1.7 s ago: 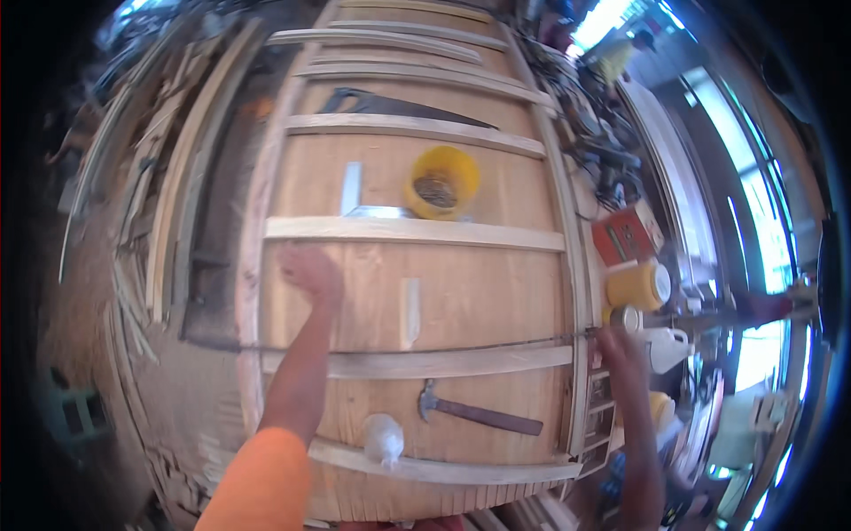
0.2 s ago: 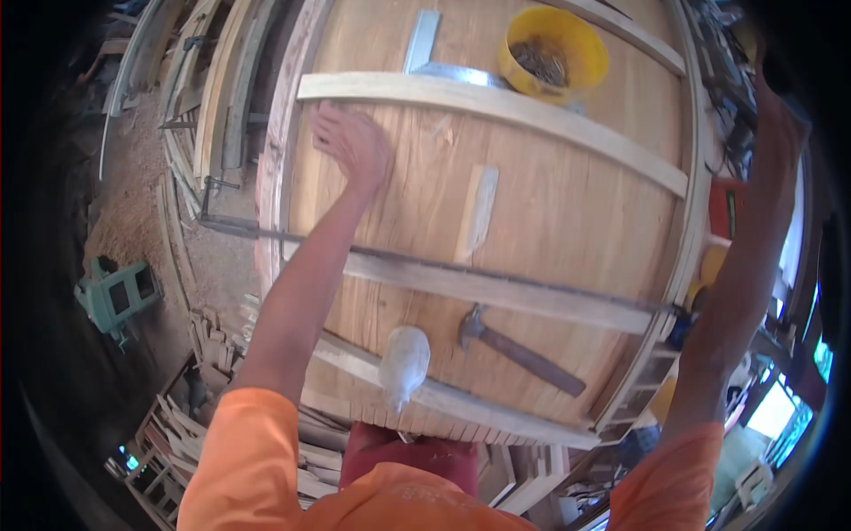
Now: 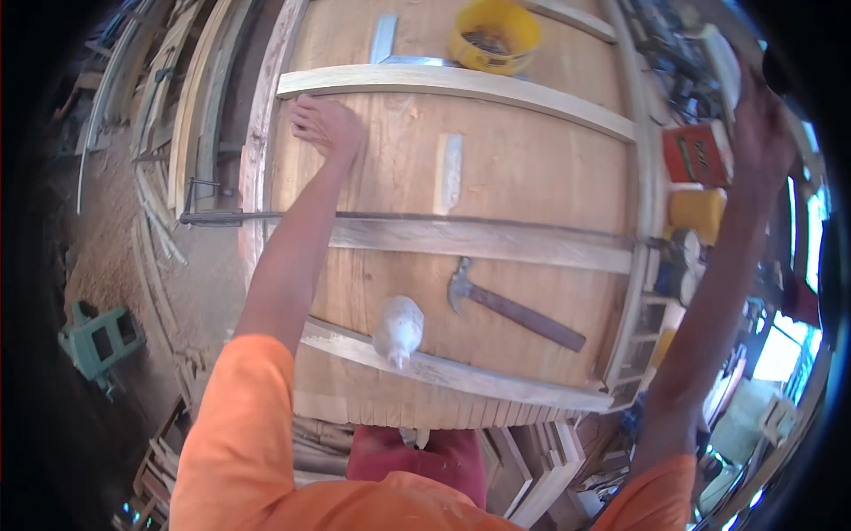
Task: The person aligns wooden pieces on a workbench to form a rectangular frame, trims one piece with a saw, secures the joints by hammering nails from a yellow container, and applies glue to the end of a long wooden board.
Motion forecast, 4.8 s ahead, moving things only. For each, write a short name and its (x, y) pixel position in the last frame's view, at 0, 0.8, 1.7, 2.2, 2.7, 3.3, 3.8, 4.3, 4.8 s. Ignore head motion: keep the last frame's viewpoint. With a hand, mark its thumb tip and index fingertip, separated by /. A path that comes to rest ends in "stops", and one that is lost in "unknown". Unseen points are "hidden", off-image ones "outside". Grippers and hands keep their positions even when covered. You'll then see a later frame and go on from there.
long light-brown wooden plank: hidden (451, 234) (479, 214) (452, 212) (470, 209) (476, 212) (457, 213) (462, 208) (470, 227)
left hand: (328, 97)/(311, 92) (214, 389)/(207, 376) (304, 449)/(300, 443) (312, 454)/(307, 449) (323, 461)/(321, 456) (322, 463)/(320, 458) (330, 462)/(326, 456) (340, 469)/(337, 463) (340, 473)/(340, 468)

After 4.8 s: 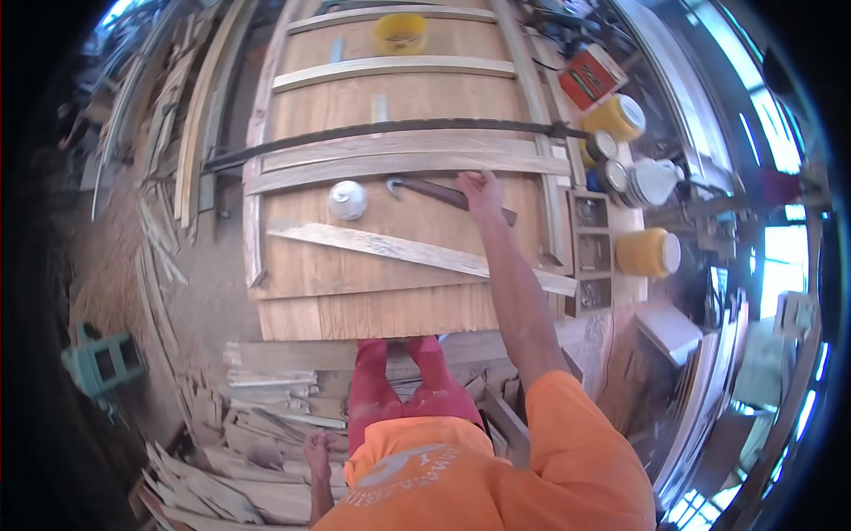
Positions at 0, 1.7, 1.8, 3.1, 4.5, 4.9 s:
white plastic glue bottle: (347, 200) (347, 200) (347, 200) (347, 200) (619, 292) (655, 404)
pale mottled wooden board: (423, 254) (423, 254) (423, 254) (427, 266) (396, 331) (398, 341)
left hand: (323, 429)/(323, 425) (290, 406)/(292, 406) (289, 409)/(291, 412) (442, 276)/(449, 254) (424, 360)/(435, 328) (389, 368)/(383, 370)
right hand: (490, 165)/(478, 167) (545, 306)/(540, 312) (537, 323)/(533, 328) (626, 184)/(622, 181) (664, 286)/(626, 241) (666, 421)/(666, 377)

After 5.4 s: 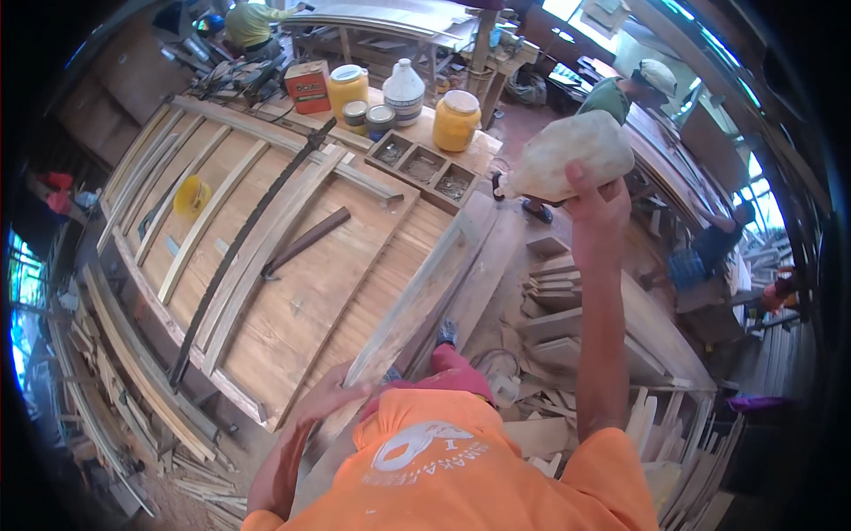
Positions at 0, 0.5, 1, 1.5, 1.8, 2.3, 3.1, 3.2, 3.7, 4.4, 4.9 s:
white plastic glue bottle: (569, 158) (637, 193) (617, 205) (629, 209) (656, 226) (650, 243) (651, 240) (655, 241) (652, 249) (631, 234) (595, 212)
pale mottled wooden board: (386, 345) (404, 352) (413, 324) (409, 328) (415, 347) (417, 350) (431, 347) (435, 347) (437, 350) (418, 363) (410, 364)
left hand: (370, 386)/(380, 367) (383, 386)/(388, 386) (378, 383)/(385, 385) (383, 385)/(389, 385) (389, 393)/(396, 391) (394, 394)/(403, 390) (405, 394)/(413, 389) (406, 393)/(412, 392) (409, 394)/(419, 386) (394, 406)/(405, 395) (385, 406)/(391, 401)
right hand: (574, 161)/(581, 142) (598, 209)/(635, 177) (580, 215)/(611, 185) (603, 220)/(639, 184) (634, 236)/(665, 204) (633, 257)/(657, 226) (634, 253)/(666, 216) (637, 253)/(669, 216) (627, 263)/(652, 226) (604, 243)/(617, 209) (584, 215)/(599, 188)

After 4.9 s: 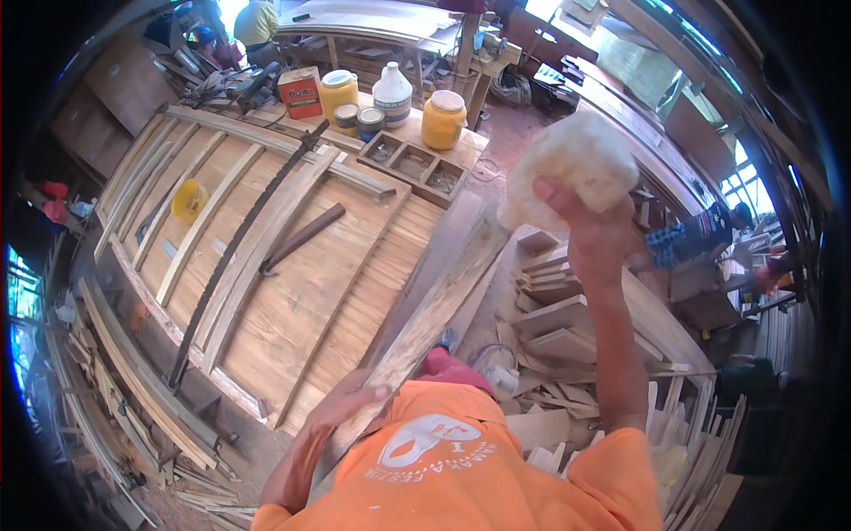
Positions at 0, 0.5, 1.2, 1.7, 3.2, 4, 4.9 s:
white plastic glue bottle: (569, 170) (548, 145) (546, 152) (533, 159) (517, 151) (503, 152) (489, 156)
pale mottled wooden board: (408, 348) (398, 346) (400, 344) (396, 344) (387, 345) stops
left hand: (386, 383)/(391, 382) (374, 391)/(385, 377) (376, 391)/(387, 374) (375, 388)/(382, 378) (369, 390)/(379, 381) (365, 387)/(375, 382) (362, 391)/(373, 382)
right hand: (559, 172)/(571, 150) (533, 149)/(543, 120) (546, 146)/(563, 126) (509, 177)/(521, 137) (500, 173)/(509, 135) (484, 172)/(499, 134) (472, 178)/(493, 144)

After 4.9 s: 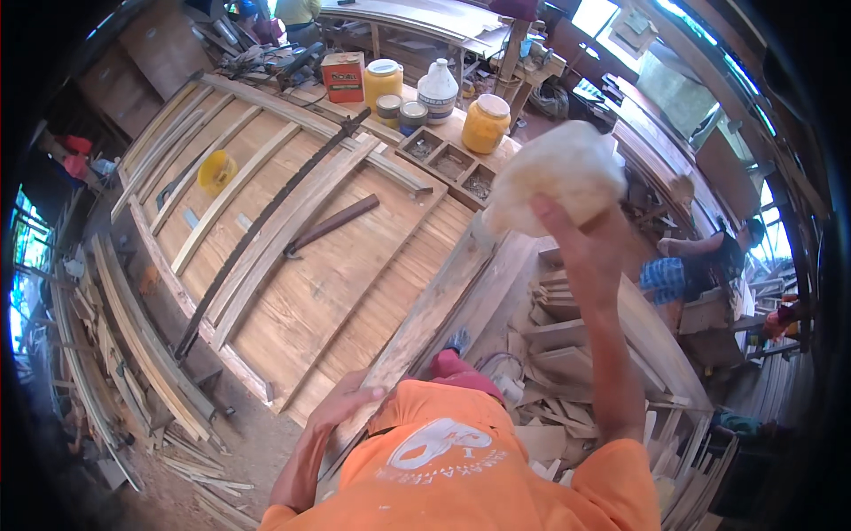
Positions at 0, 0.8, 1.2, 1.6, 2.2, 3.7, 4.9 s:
white plastic glue bottle: (555, 179) (525, 180) (527, 181) (523, 195) (539, 167) (514, 149) (514, 164)
right hand: (537, 199)/(558, 167) (505, 200)/(524, 165) (506, 200)/(525, 164) (508, 212)/(524, 171) (531, 180)/(536, 147) (498, 159)/(504, 131) (502, 178)/(507, 149)

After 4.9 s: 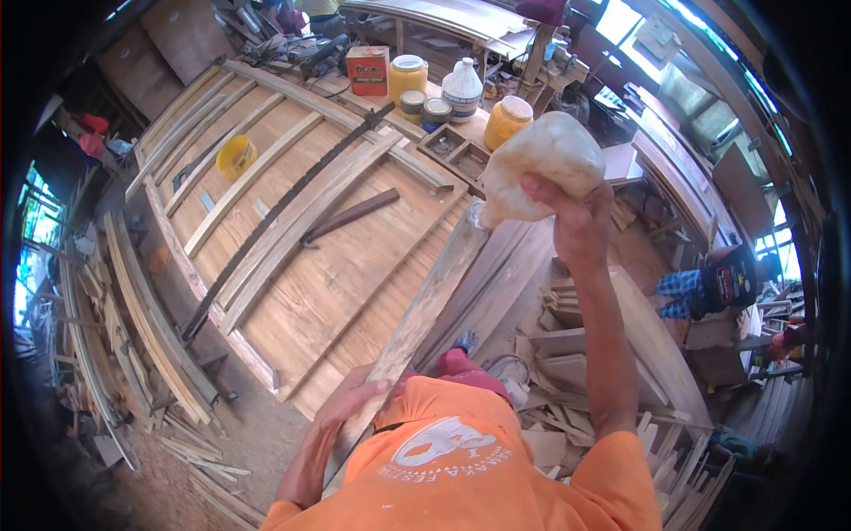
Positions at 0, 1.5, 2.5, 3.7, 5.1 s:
white plastic glue bottle: (543, 167) (454, 167) (424, 161) (260, 249) (274, 253)
pale mottled wooden board: (404, 337) (374, 358) (356, 357) (300, 433) (310, 418)
left hand: (388, 381)/(401, 372) (361, 404)/(375, 404) (346, 404)/(360, 399) outside/(275, 522) outside/(298, 509)
right hand: (530, 181)/(537, 152) (442, 182)/(446, 154) (420, 156)/(427, 137) (258, 254)/(242, 240) (273, 257)/(260, 243)

